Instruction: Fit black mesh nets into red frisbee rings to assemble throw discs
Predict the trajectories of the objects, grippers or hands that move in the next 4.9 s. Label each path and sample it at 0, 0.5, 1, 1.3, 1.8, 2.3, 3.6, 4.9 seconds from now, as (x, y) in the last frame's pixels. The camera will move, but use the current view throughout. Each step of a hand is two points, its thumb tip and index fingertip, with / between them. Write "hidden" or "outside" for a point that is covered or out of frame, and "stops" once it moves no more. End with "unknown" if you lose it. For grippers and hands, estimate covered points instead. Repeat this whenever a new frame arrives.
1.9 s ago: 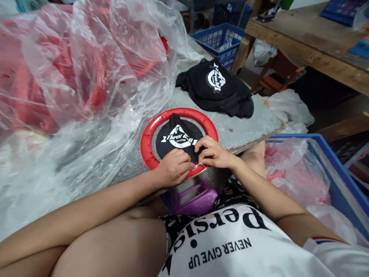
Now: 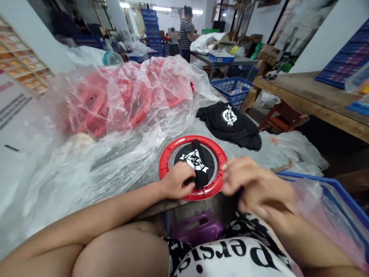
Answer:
red frisbee ring: (193, 168) (194, 167) (193, 178) (190, 185) (191, 186) (192, 188) (190, 185) (194, 161)
black mesh net with white logo: (194, 162) (194, 163) (192, 172) (188, 178) (188, 177) (188, 179) (187, 177) (192, 155)
left hand: (190, 179)/(193, 177) (177, 159)/(175, 161) (173, 155)/(172, 156) (175, 158)/(175, 158) (174, 158)/(174, 149) (171, 158)/(169, 159) (168, 155)/(169, 156) (185, 181)/(187, 172)

